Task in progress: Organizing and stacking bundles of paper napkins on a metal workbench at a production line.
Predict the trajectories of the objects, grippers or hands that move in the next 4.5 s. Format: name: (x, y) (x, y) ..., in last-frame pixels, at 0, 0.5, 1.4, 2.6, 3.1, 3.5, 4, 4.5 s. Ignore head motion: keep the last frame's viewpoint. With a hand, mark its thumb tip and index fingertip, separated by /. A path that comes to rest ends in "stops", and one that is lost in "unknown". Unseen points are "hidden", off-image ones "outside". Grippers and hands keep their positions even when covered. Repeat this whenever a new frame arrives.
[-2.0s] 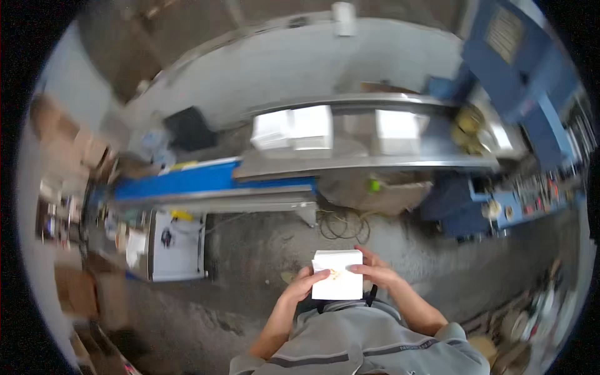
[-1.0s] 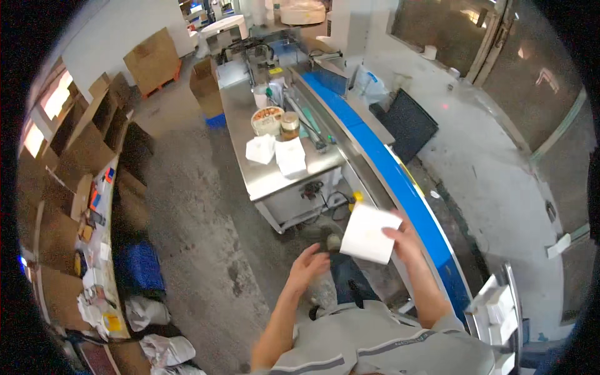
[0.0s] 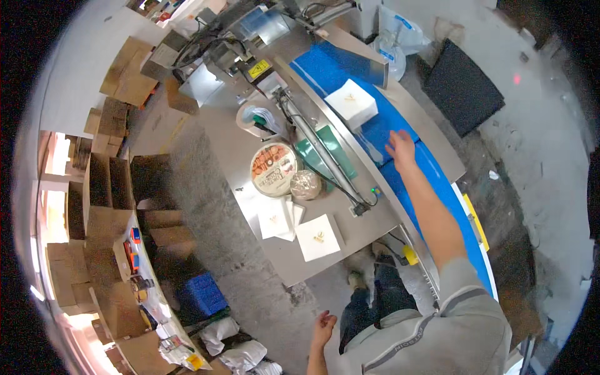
left hand: (337, 318)/(331, 312) (350, 312)/(351, 310) outside outside outside outside outside outside
right hand: (394, 132)/(400, 131) (458, 285)/(454, 280) outside outside outside outside outside outside

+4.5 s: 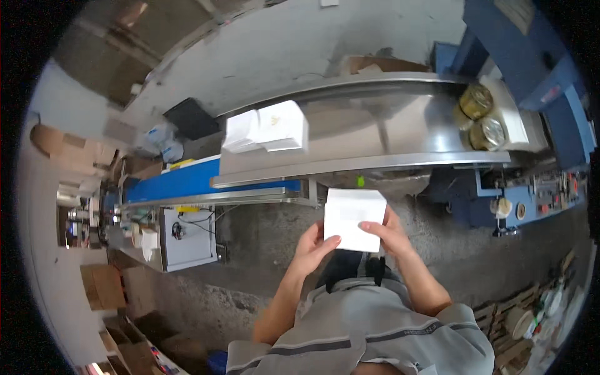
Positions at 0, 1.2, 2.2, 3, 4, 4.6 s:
plain white napkin stack: (353, 219) (133, 225) (128, 201) (116, 206) hidden hidden
left hand: (341, 239)/(335, 220) (177, 279)/(181, 278) (175, 282)/(178, 282) (175, 272)/(179, 275) (232, 282)/(235, 278) (336, 265)/(338, 264)
right hand: (365, 225)/(368, 204) (144, 217)/(149, 204) (131, 199)/(138, 196) (142, 183)/(143, 186) (292, 292)/(292, 290) (369, 298)/(367, 295)

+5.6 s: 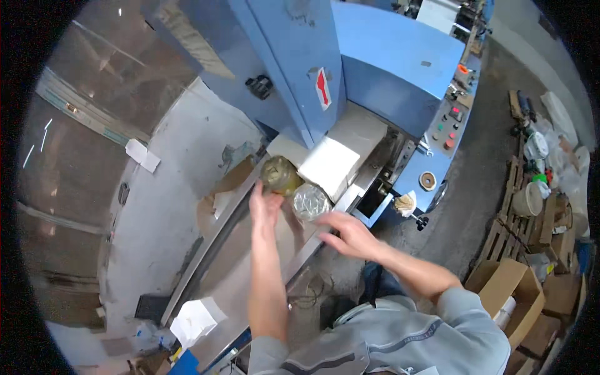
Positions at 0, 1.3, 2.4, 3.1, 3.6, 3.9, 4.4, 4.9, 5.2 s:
jar with silver foil top: (310, 203) (391, 211) (321, 188) stops
white napkin bundle with gold logo: (326, 167) (325, 164) (253, 261) (251, 259) (249, 261) (249, 263) (251, 256) (255, 253) (255, 252)
left hand: (255, 186)/(261, 187) (329, 168)/(311, 164) (258, 263)/(242, 257) (257, 261)/(251, 254) (254, 264)/(246, 256) (253, 268)/(243, 259) (235, 290)/(223, 285) (263, 253)/(259, 250) (259, 257)/(256, 250)
right hand: (320, 242)/(317, 227) (398, 227)/(398, 183) (292, 230)/(289, 209) (258, 256)/(260, 232) (263, 266)/(260, 223) stops

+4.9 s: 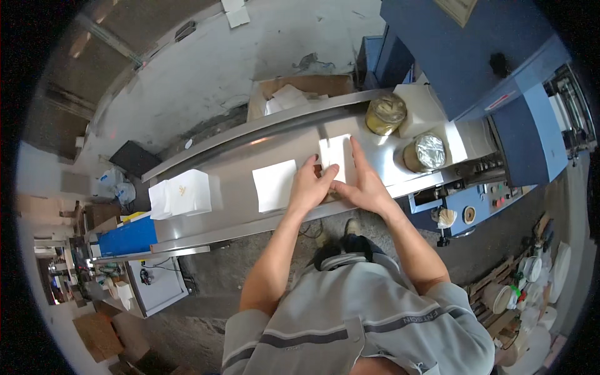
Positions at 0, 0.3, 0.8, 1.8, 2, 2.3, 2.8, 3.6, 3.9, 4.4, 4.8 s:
white napkin bundle with gold logo: (337, 161) (338, 161) (345, 159) (348, 162) (346, 163) (348, 162) (337, 164) (335, 179) (315, 176) (347, 183) (349, 178)
thin bunch of white napkins: hidden (322, 161) (316, 166) (300, 118) (294, 116) (295, 90) hidden hidden hidden hidden hidden
left hand: (338, 167)/(325, 160) (331, 168)/(323, 159) (318, 171)/(321, 167) (272, 127)/(285, 118) (266, 125)/(281, 116) (271, 98)/(278, 96) (315, 163)/(316, 158) (324, 170)/(340, 164) (334, 170)/(342, 174) (329, 162)/(329, 160) (332, 179)/(339, 174)
right hand: (336, 183)/(360, 138) (338, 181)/(362, 138) (339, 179)/(365, 137) (365, 167)/(377, 136) (367, 166)/(375, 139) (371, 167)/(376, 142) (359, 171)/(367, 138) (355, 180)/(347, 166) (382, 171)/(354, 162) (368, 178)/(362, 161) (372, 173)/(364, 159)

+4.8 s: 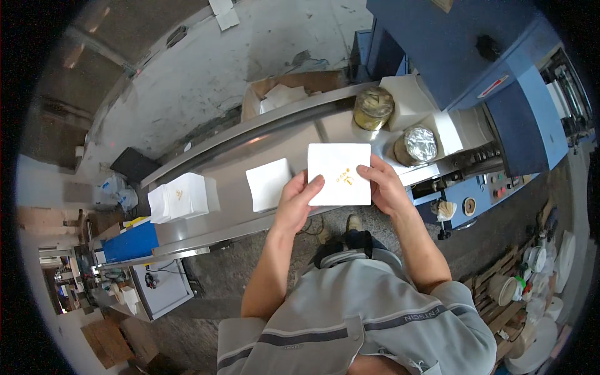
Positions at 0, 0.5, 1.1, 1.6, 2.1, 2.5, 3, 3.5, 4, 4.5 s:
white napkin bundle with gold logo: (339, 174) (331, 181) (350, 163) (338, 164) (324, 158) (323, 160) (310, 167) (344, 158) (320, 170) (320, 163)
small white napkin stack: (268, 185) (268, 185) (274, 184) (283, 179) hidden hidden hidden hidden hidden hidden
left hand: (321, 176)/(329, 170) (327, 177)/(328, 167) (271, 187)/(249, 183) (285, 179)/(267, 171) (316, 178)/(311, 166) (356, 197)/(358, 174) (318, 169)/(305, 158) (297, 181)/(271, 159) (312, 179)/(282, 154) (306, 176)/(281, 152)
right hand: (361, 168)/(354, 154) (351, 181)/(353, 149) (362, 168)/(373, 138) (351, 168)/(361, 136) (343, 166)/(351, 138) (354, 165)/(348, 143) (330, 175)/(336, 144) (356, 159)/(359, 140) (346, 166)/(342, 161) (356, 160)/(348, 151)

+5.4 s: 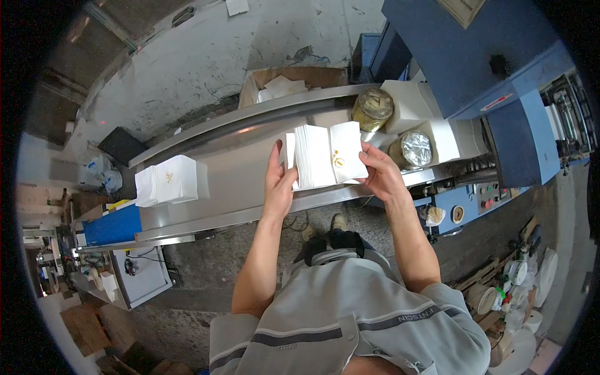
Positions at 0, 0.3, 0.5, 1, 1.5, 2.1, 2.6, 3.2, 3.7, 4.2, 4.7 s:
white napkin bundle with gold logo: (325, 155) (325, 155) (325, 154) (316, 159) (308, 150) (257, 75) (282, 145) (292, 154) (308, 161) (319, 162) (310, 156)
right hand: (363, 154)/(352, 143) (364, 153)/(353, 141) (364, 150)/(353, 141) (339, 164)/(338, 152) (334, 159)/(334, 141) (347, 69)/(354, 45) (310, 159)/(316, 128) (305, 171)/(305, 153) (322, 152)/(318, 145) (343, 154)/(343, 146) (317, 169)/(313, 157)

